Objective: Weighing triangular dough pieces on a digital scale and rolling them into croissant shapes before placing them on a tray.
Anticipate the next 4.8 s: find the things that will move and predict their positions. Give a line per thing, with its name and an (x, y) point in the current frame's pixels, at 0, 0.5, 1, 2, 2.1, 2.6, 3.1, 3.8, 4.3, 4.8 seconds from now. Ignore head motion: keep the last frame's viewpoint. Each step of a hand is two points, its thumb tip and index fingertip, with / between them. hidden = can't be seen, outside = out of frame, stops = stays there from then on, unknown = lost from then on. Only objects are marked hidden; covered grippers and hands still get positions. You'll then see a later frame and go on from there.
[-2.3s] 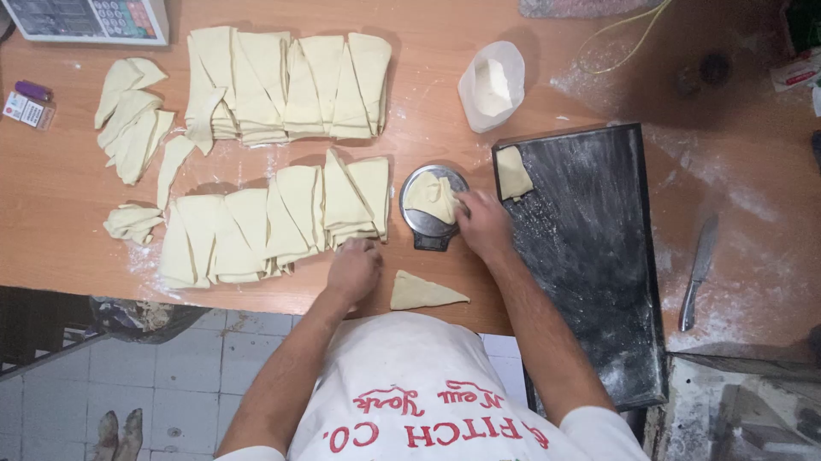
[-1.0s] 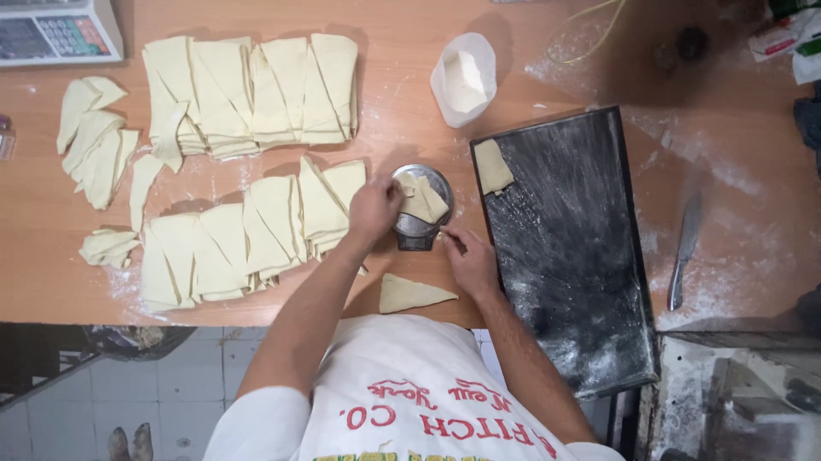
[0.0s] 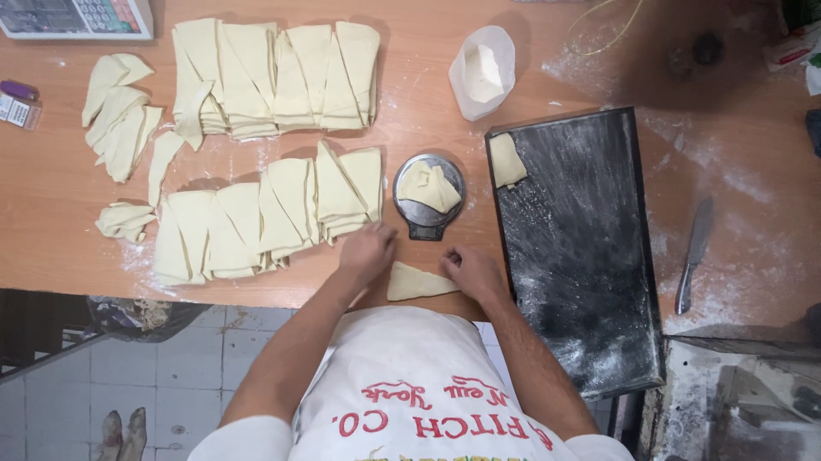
triangular dough piece: (428, 187) (437, 198) (424, 197) (503, 213) (511, 216) (541, 188) (514, 164) (506, 180) stops
triangular dough piece: hidden hidden hidden hidden hidden hidden hidden (325, 175) (332, 176) (369, 220)
left hand: (394, 242)/(391, 237) (419, 218)/(429, 203) (408, 192)/(409, 165) (480, 175)/(490, 200) (479, 173)/(488, 185) (547, 153)/(534, 159) (425, 239)/(426, 230) (339, 223)/(339, 217) (344, 216)/(343, 227) (393, 215)/(384, 220)
right hand: (446, 265)/(449, 261) (456, 249)/(459, 245) (431, 195)/(441, 186) (488, 199)/(499, 190) (501, 216)/(520, 195) (524, 203)/(541, 190) (502, 172)/(507, 163) (345, 196)/(349, 186) (365, 145)/(369, 152) (384, 247)/(390, 218)

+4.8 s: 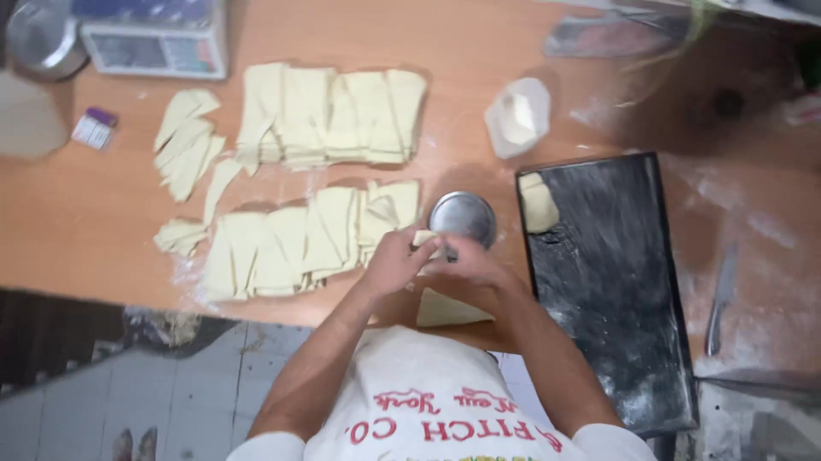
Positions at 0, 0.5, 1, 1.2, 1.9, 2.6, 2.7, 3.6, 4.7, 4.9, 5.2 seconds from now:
triangular dough piece: (427, 242) (453, 241) (465, 233) (463, 227) (463, 227) (463, 227) (463, 227) (463, 227) (461, 228) (458, 227) (469, 234)
small dough scrap: (403, 288) (403, 288) (403, 288) (403, 288) (393, 285) (424, 289) (435, 281) (435, 302) hidden hidden hidden
left hand: (441, 241)/(430, 246) (430, 186)/(416, 208) (444, 227)/(440, 213) (399, 293)/(404, 281) (389, 292)/(390, 281) (426, 294)/(421, 282) (432, 288)/(429, 274) (434, 311)/(435, 309) (422, 296)/(422, 290) (445, 263)/(445, 252) (455, 233)/(459, 227)
right hand: (426, 272)/(431, 246) (493, 284)/(490, 289) (484, 251)/(489, 268) (476, 269)/(487, 282) (407, 287)/(414, 283) (425, 309)/(427, 284) (440, 294)/(442, 277) (442, 322)/(444, 311) (475, 265)/(479, 257) (464, 245)/(477, 224) (480, 255)/(478, 237)

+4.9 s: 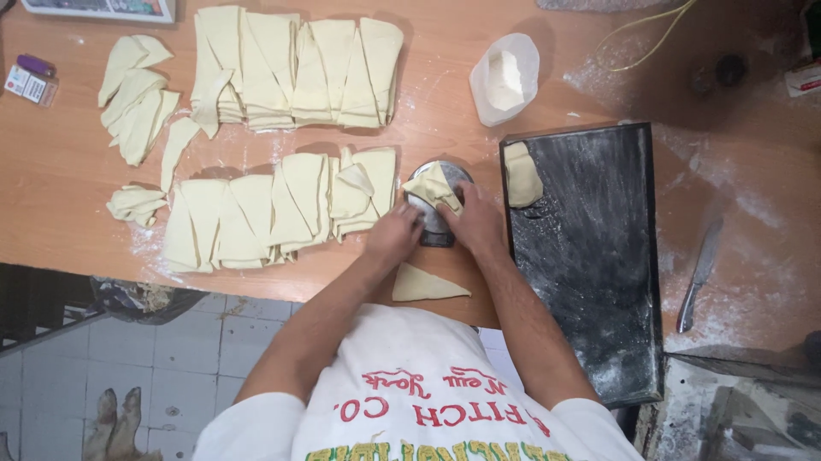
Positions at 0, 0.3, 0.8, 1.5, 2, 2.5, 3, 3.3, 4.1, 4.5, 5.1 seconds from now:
triangular dough piece: (432, 190) (445, 196) (449, 200) (452, 198) (537, 216) (568, 209) (553, 192) (527, 180) (524, 189) stops
triangular dough piece: hidden hidden hidden hidden hidden hidden hidden hidden (374, 163) (373, 176) (433, 252)
left hand: (421, 227)/(422, 216) (433, 196)/(437, 190) (436, 199)/(444, 188) (432, 187)/(419, 164) (521, 201)/(512, 210) (544, 200)/(555, 178) (470, 203)/(471, 191) (374, 252)/(372, 244) (346, 262)/(346, 254) (380, 230)/(378, 188) (430, 232)/(425, 245)
right hand: (442, 208)/(456, 187) (458, 220)/(456, 200) (457, 225)/(446, 207) (475, 244)/(483, 237) (515, 211)/(517, 209) (542, 223)/(557, 228) (519, 212)/(530, 190) (502, 199)/(511, 181) (389, 160)/(398, 145) (400, 204)/(396, 194) (421, 249)/(418, 264)

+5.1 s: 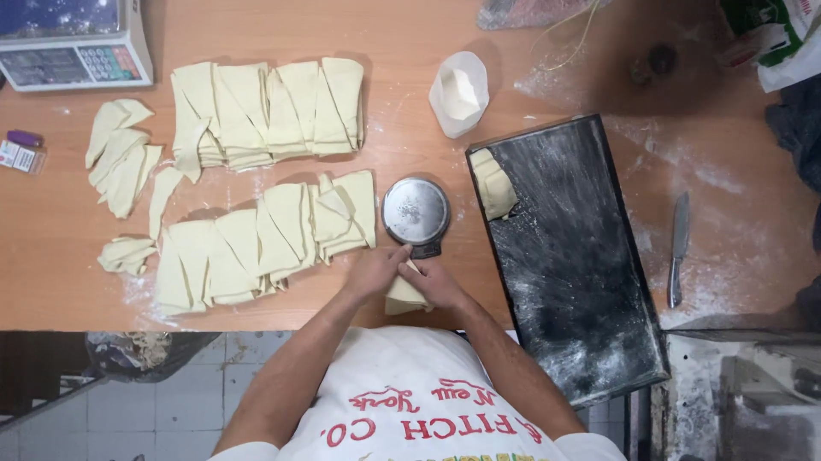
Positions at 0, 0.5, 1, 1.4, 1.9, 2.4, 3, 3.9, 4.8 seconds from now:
triangular dough piece: (409, 266) (412, 231) (407, 212) stops
dough offcut strip: (190, 149) (190, 149) (190, 149) (190, 149) (190, 149) (190, 149) (190, 149) (228, 255) (356, 316)
left hand: (408, 250)/(406, 264) (383, 190)/(374, 203) (366, 254)/(361, 245) (378, 276)/(376, 270) (396, 265)/(393, 270) (336, 200)/(336, 198) (218, 229)/(218, 224) (245, 264)/(247, 252) (360, 321)/(354, 326)
right hand: (402, 268)/(402, 283) (482, 263)/(486, 270) (429, 233)/(443, 242) (449, 280)/(454, 284) (411, 268)/(411, 263) (421, 243)/(422, 233) (353, 223)/(348, 223) (242, 275)/(224, 235) (411, 248)/(414, 235)

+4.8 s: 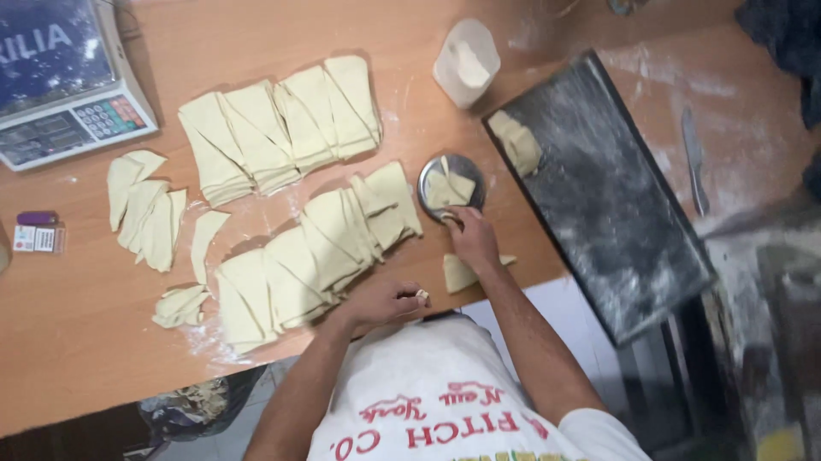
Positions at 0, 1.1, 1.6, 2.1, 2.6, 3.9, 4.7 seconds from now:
dough offcut strip: (421, 297) (452, 262) (456, 264) (447, 267) (447, 263) (428, 260) (428, 260)
left hand: (424, 301)/(418, 307) (455, 278)/(446, 277) (454, 284)/(449, 279) (439, 284)/(432, 268) (442, 276)/(429, 264) (442, 205)/(442, 201) (445, 214)/(446, 194)
right hand: (447, 223)/(446, 211) (458, 283)/(454, 268) (458, 258)/(451, 253) (456, 260)/(445, 258) (450, 278)/(445, 267) (450, 171)/(447, 168) (474, 200)/(474, 194)

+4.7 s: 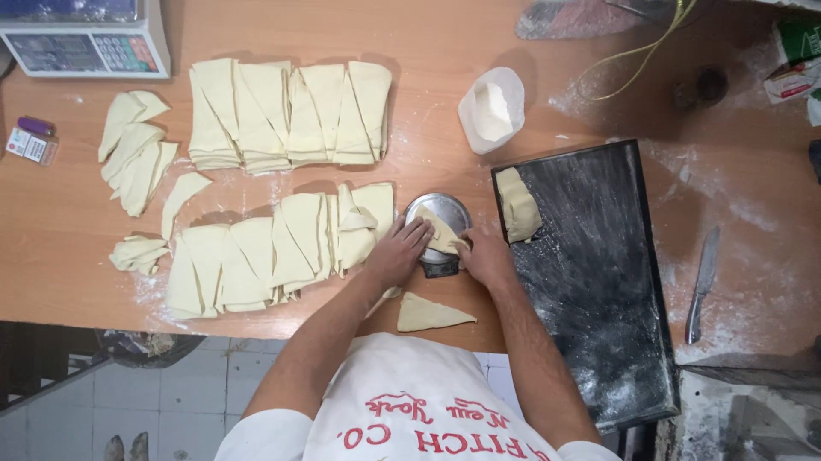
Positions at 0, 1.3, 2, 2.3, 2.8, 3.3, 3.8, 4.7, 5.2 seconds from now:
triangular dough piece: (439, 233) (440, 239) (442, 239) (439, 230) (428, 251) (465, 252) (525, 267) (521, 230) (521, 230)
left hand: (426, 248)/(433, 229) (437, 260)/(439, 243) (424, 229)/(427, 218) (416, 198)/(411, 200) (402, 249)/(405, 230) (451, 276)/(465, 254) (514, 265)/(514, 238) (446, 264)/(448, 252) (328, 296)/(330, 289)
right hand: (459, 243)/(463, 236) (455, 266)/(468, 239) (471, 263)/(476, 256) (486, 259)/(488, 248) (509, 277)/(507, 262) (464, 245)/(468, 247) (531, 274)/(548, 258) (479, 236)/(483, 226) (347, 226)/(353, 211)

